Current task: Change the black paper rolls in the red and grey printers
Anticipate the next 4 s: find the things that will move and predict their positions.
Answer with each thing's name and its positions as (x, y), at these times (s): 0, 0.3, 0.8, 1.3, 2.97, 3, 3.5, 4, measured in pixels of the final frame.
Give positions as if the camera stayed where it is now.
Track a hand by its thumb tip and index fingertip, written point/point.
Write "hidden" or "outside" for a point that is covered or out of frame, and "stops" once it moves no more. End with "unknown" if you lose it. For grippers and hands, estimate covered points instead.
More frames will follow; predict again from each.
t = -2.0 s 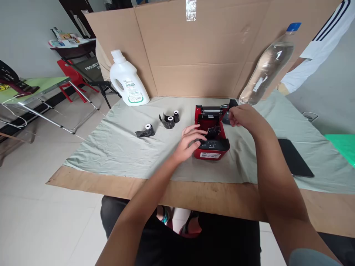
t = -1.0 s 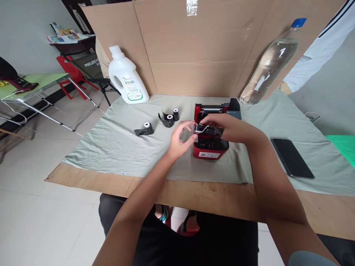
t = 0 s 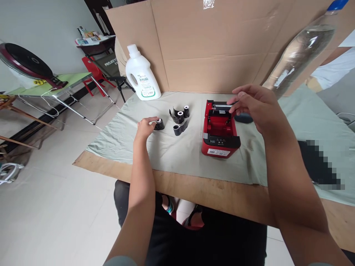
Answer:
black paper roll with white core: (159, 124) (158, 125) (163, 102) (199, 116) (222, 136) (222, 136) (225, 140) hidden
left hand: (154, 124)/(159, 119) (157, 124)/(156, 121) (159, 104)/(160, 104) (193, 118)/(190, 122) (217, 146)/(219, 143) (217, 146)/(220, 143) (213, 139)/(216, 138) (210, 133)/(209, 120)
right hand: (237, 94)/(233, 94) (237, 95)/(232, 96) (220, 107)/(219, 109) (215, 107)/(205, 111) (233, 103)/(230, 110) (233, 103)/(230, 110) (230, 127)/(229, 122) (228, 130)/(224, 115)

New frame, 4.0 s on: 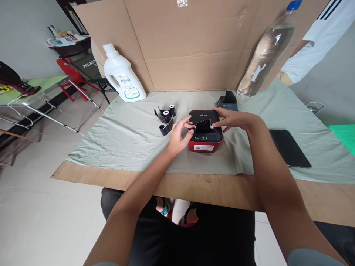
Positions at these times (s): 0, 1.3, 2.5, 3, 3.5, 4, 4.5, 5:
red printer with black lid: (205, 132) (196, 105) stops
small grey printer: (227, 103) (227, 103) (207, 141) stops
black paper roll with white core: hidden hidden hidden hidden (206, 132) (206, 134) (192, 133) (180, 125)
left hand: (193, 129)/(191, 117) (185, 102)/(188, 96) (196, 145)/(200, 141) (196, 143)/(199, 136) (203, 152)/(210, 142) (200, 150)/(207, 141) (190, 134)/(190, 131) (183, 127)/(184, 122)
right hand: (211, 125)/(207, 111) (206, 113)/(210, 100) (199, 151)/(218, 124) (211, 140)/(224, 122) (222, 128)/(216, 119) (210, 134)/(206, 132) (196, 136)/(194, 134) (181, 125)/(182, 122)

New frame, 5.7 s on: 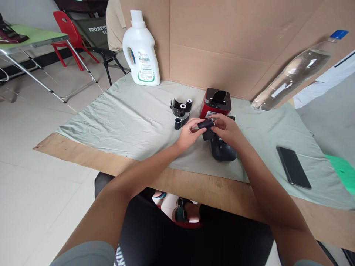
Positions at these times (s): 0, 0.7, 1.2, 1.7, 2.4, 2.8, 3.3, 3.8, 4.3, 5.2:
black paper roll with white core: (189, 105) (189, 105) (189, 105) (189, 104) (229, 135) (226, 134) (222, 137) (228, 139) hidden hidden
black paper roll with white core: (206, 124) (199, 101) (155, 117) stops
left hand: (207, 129)/(206, 121) (207, 130)/(201, 120) (207, 133)/(205, 122) (206, 131)/(205, 123) (219, 158)/(225, 154) (218, 154)/(224, 154) (217, 154)/(222, 153) (222, 155)/(233, 151) (222, 150)/(222, 128) (208, 137)/(210, 122)
right hand: (210, 128)/(207, 119) (200, 104)/(197, 97) (153, 118)/(153, 113) (190, 103)/(187, 102) (231, 139)/(231, 134) (230, 136)/(229, 132) (224, 138)/(226, 136) (234, 133)/(243, 133) (232, 141)/(229, 132) (213, 154)/(238, 131)

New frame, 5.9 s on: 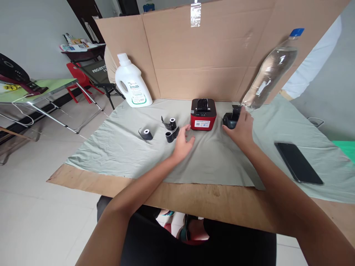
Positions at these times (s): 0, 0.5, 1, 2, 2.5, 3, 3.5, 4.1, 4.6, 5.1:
red printer with black lid: (203, 115) (205, 121) (211, 144) stops
black paper roll with white core: hidden hidden (212, 133) (212, 133) (214, 132) (208, 141) (206, 133) (193, 136) (189, 131) (192, 125)
left hand: (193, 137)/(191, 124) (195, 136)/(195, 116) (193, 163)/(195, 144) (188, 159)/(197, 146) (202, 144)/(206, 131) (203, 157)/(207, 145) (187, 137)/(191, 131) (188, 137)/(186, 129) (190, 138)/(185, 129) (191, 137)/(184, 130)
right hand: (221, 126)/(241, 107) (205, 132)/(215, 112) (210, 160)/(224, 138) (224, 152)/(223, 133) (229, 132)/(220, 132) (209, 140)/(210, 143) (210, 132)/(201, 134) (193, 134)/(190, 134) (193, 133)/(191, 130) (194, 129)/(193, 122)

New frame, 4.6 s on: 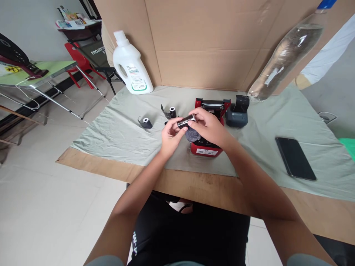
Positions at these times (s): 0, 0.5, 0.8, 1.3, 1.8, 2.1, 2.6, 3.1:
black paper roll with white core: (186, 121) (190, 116) (153, 112) (153, 123) stops
black paper roll with white core: (172, 112) (172, 112) (170, 112) (166, 111) (169, 105) (186, 119) (191, 126) (206, 126)
left hand: (187, 128)/(183, 119) (188, 128)/(182, 120) (193, 131)/(189, 135) (192, 137)/(193, 135) (186, 127)/(184, 129) (179, 125)/(180, 116) (190, 132)/(186, 126) (204, 161)/(205, 143)
right hand: (189, 123)/(188, 120) (191, 119)/(191, 113) (155, 113)/(148, 108) (157, 108)/(157, 104) (173, 110)/(168, 103) (187, 127)/(190, 119) (197, 130)/(191, 128) (211, 128)/(211, 131)

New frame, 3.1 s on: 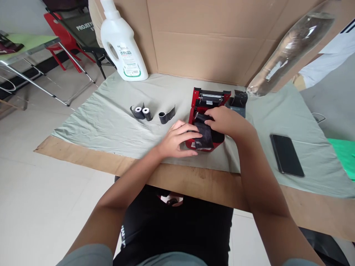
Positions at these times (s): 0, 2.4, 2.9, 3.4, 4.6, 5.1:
red printer with black lid: (207, 130) (207, 130) (205, 130) (208, 105) (210, 102) (210, 102)
small grey printer: (237, 106) (237, 106) (237, 106) (237, 106) (221, 131) (214, 136)
left hand: (199, 156)/(201, 137) (192, 129)/(193, 117) (191, 129)/(191, 118) (198, 100)/(199, 92) (199, 138)/(202, 126) (196, 142)/(206, 134)
right hand: (208, 122)/(208, 125) (213, 103)/(218, 123) (218, 126)/(218, 121) (210, 119)/(220, 96) (210, 140)/(239, 125) (202, 144)/(232, 130)

